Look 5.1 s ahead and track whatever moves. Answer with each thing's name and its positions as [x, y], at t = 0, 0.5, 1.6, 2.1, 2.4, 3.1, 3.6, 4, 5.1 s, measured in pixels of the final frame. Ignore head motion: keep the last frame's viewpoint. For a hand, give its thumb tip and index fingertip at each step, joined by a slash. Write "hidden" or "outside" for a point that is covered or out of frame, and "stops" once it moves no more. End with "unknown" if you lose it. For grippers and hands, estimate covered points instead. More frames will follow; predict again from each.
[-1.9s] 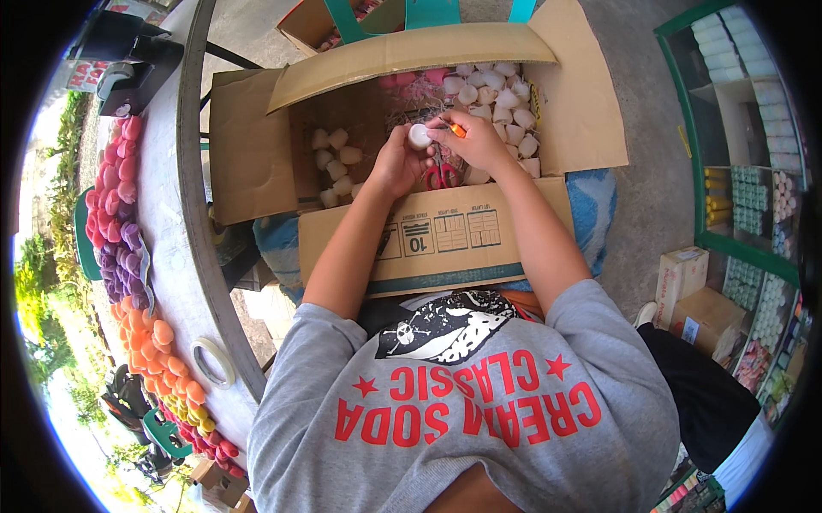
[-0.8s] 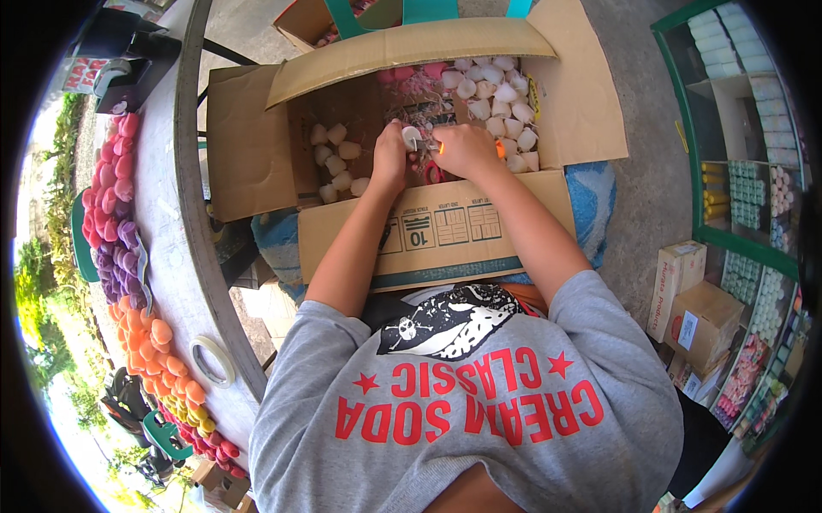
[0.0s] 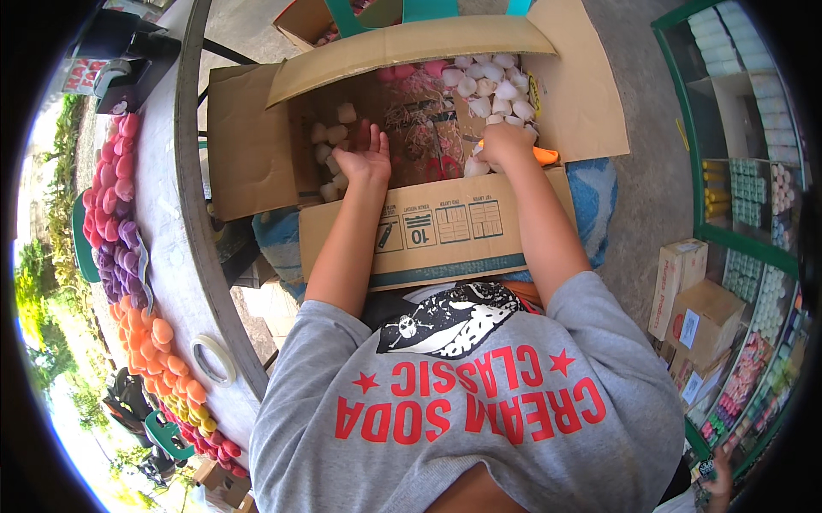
orange utility knife: [514, 151] [471, 134] [479, 140] [465, 140] [463, 147] [490, 139] [496, 149] [463, 126] [452, 130]
small white candle: [345, 113] [345, 83] hidden hidden hidden hidden hidden hidden hidden
small white candle: hidden [432, 127] hidden [396, 123] [408, 135] [383, 121] [316, 152] stops
small white candle: [475, 167] [475, 167] [475, 167] [475, 167] [475, 167] [475, 167] [444, 148] [422, 135] [413, 132]
left hand: [336, 141]/[355, 127] [417, 121]/[434, 125] [389, 112]/[395, 91] [386, 114]/[403, 114] [393, 126]/[409, 127] [369, 111]/[377, 115] [366, 117]/[345, 107] [412, 121]/[434, 128] [398, 123]/[407, 116]
right hand: [485, 159]/[491, 144] [439, 132]/[445, 120] [450, 135]/[454, 122] [432, 141]/[442, 135] [431, 150]/[439, 145] [464, 134]/[472, 128] [459, 164]/[475, 146] [433, 137]/[437, 125] [428, 130]/[435, 119]

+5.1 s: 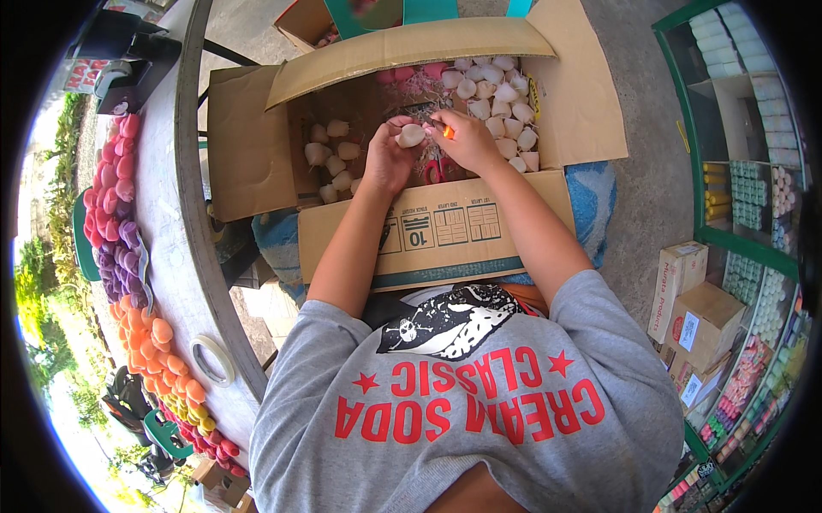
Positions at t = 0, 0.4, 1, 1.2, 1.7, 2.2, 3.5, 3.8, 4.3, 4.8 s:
orange utility knife: [450, 132] [449, 133] [452, 141] [459, 144] [486, 125] [450, 142] [454, 128] [454, 128] [452, 146] [478, 140]
small white candle: [411, 135] [424, 141] [402, 134] [406, 139] [416, 151] [412, 136] [419, 139] [415, 135] [408, 140] [405, 147]
left hand: [396, 126]/[405, 119] [423, 136]/[427, 132] [388, 121]/[409, 128] [390, 124]/[411, 131] [391, 129]/[413, 136] [395, 120]/[413, 126] [407, 124]/[418, 134] [401, 124]/[411, 130] [390, 125]/[405, 129] [394, 129]/[402, 132]
right hand: [426, 132]/[433, 121] [436, 131]/[438, 121] [430, 145]/[443, 139] [431, 146]/[441, 141] [463, 120]/[469, 120] [434, 147]/[441, 142] [435, 130]/[438, 125] [442, 125]/[445, 116] [427, 145]/[437, 142] [451, 125]/[458, 125]

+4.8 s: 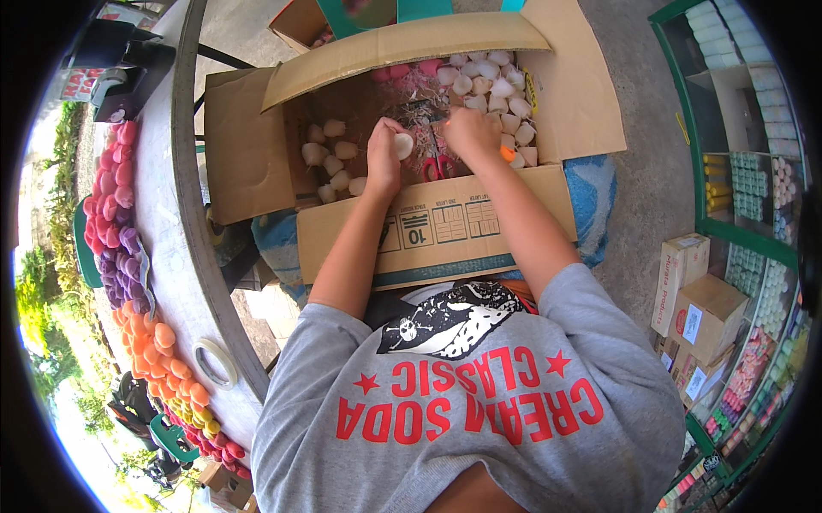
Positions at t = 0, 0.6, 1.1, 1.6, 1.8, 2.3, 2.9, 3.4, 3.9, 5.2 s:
orange utility knife: [475, 136] [511, 149] [451, 128] [455, 145] [454, 146] [510, 134] [439, 132] [439, 136] [457, 143] [458, 121]
small white candle: [402, 145] [360, 148] [328, 152] stops
small white candle: hidden hidden [409, 136] [402, 138] [404, 139] [383, 149] [358, 160] stops
small white candle: hidden hidden hidden hidden hidden hidden [413, 135] [400, 125] [404, 141] [351, 176]
left hand: [391, 127]/[399, 131] [321, 139]/[300, 143] [395, 122]/[417, 128] [387, 124]/[407, 134] [389, 125]/[408, 135] [364, 155]/[349, 147] [407, 118]/[430, 130] [382, 114]/[404, 118] [395, 125]/[409, 135] [417, 119]/[433, 124]
right hand: [448, 122]/[455, 122] [479, 153]/[481, 145] [427, 129]/[433, 121] [425, 151]/[434, 146] [429, 148]/[433, 144] [491, 120]/[496, 111] [415, 141]/[427, 117] [418, 135]/[426, 124] [427, 146]/[433, 142] [431, 118]/[444, 113]

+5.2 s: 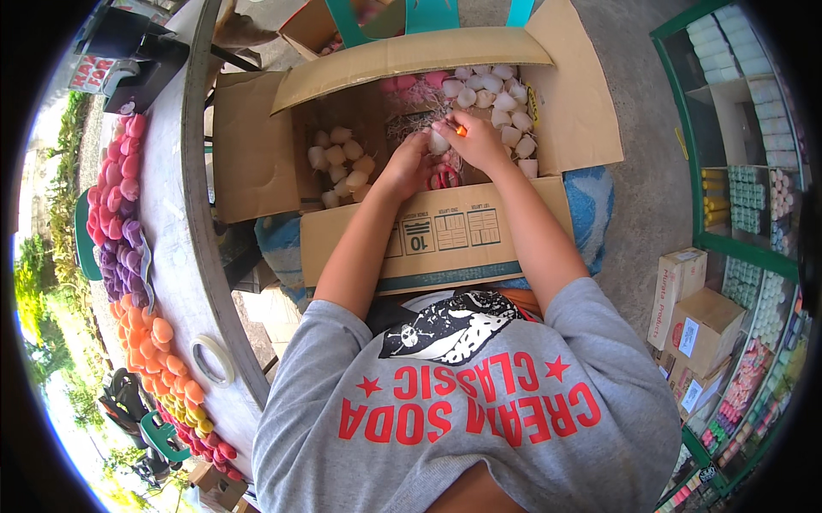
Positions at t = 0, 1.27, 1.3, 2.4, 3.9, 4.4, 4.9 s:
orange utility knife: [462, 132] [452, 146] [454, 145] [520, 157] [467, 151] [503, 137] [451, 152]
left hand: [422, 129]/[438, 135] [399, 130]/[426, 142] [397, 129]/[426, 140] [401, 140]/[413, 138] [405, 133]/[420, 144] [395, 132]/[408, 141] [390, 128]/[408, 139]
right hand: [436, 128]/[449, 125] [429, 141]/[437, 129] [426, 142]/[433, 126] [496, 147]/[496, 142] [443, 148]/[446, 147] [476, 121]/[483, 119] [429, 152]/[440, 148]

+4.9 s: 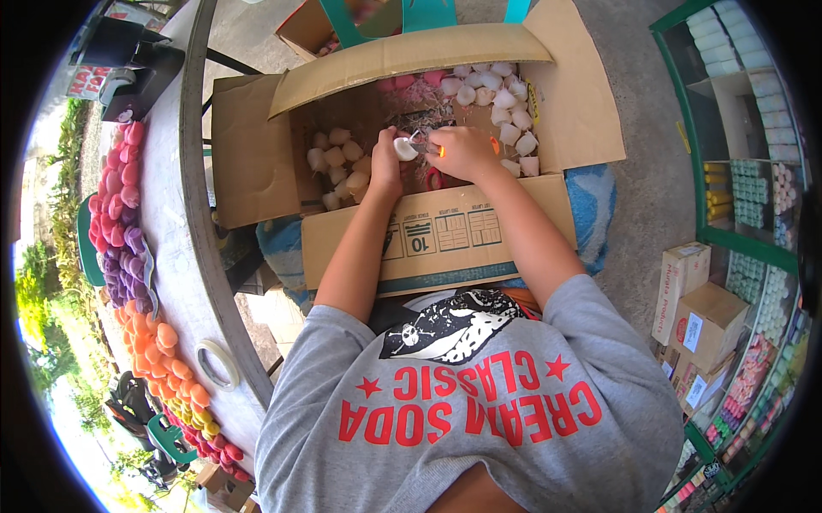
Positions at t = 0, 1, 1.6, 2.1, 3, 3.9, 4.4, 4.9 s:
orange utility knife: [451, 151] [454, 156] [515, 137] [515, 127] [453, 142] [472, 158] [451, 157] [462, 151]
small white candle: [405, 149] [411, 156] [351, 145] [349, 119] stops
small white candle: hidden hidden hidden [494, 104] [415, 138] [405, 150] [408, 143] [393, 140]
left hand: [388, 128]/[407, 139] [396, 132]/[411, 144] [336, 150]/[361, 136] [377, 136]/[390, 132] [399, 125]/[420, 134] [383, 134]/[404, 146] [386, 129]/[401, 136] [375, 132]/[386, 132]
right hand: [429, 152]/[439, 147] [431, 158]/[437, 155] [492, 122]/[511, 102] [498, 113]/[506, 94] [433, 142]/[442, 138] [435, 149]/[438, 147] [427, 159]/[428, 155] [433, 141]/[443, 141]

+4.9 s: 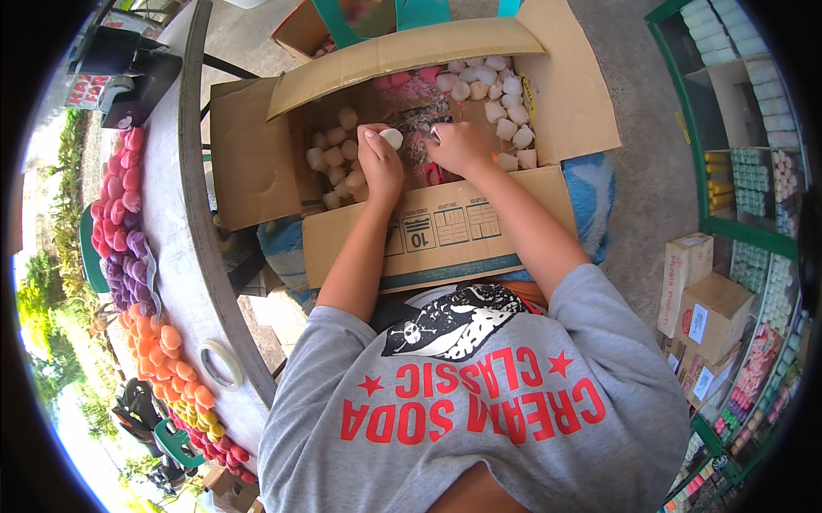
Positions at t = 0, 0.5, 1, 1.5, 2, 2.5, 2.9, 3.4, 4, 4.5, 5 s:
orange utility knife: [460, 147] [492, 130] [475, 134] [452, 128] [441, 140] [454, 101] [489, 106] [457, 119] [441, 150] [456, 149] [459, 149]
small white candle: [390, 139] [346, 146] [350, 154] stops
small white candle: [460, 90] [459, 94] [448, 102] [391, 136] [400, 140] [410, 89] hidden hidden hidden hidden hidden
small white candle: hidden hidden hidden hidden hidden hidden hidden [415, 100] [409, 121] [404, 142] [405, 144]
left hand: [372, 130]/[383, 130] [355, 138]/[334, 133] [378, 133]/[374, 128] [380, 130]/[401, 131] [388, 133]/[411, 140] [387, 139]/[397, 143] [396, 140]/[406, 141] [400, 138]/[411, 137] [387, 129]/[404, 132] stops
right hand: [431, 138]/[441, 137] [465, 125]/[457, 111] [447, 130]/[449, 118] [430, 123]/[423, 114] [418, 141]/[422, 137] [421, 102]/[428, 100] [454, 96]/[448, 80] [425, 112]/[433, 90] [400, 151]/[399, 128] [426, 154]/[415, 124] [433, 145]/[416, 121]

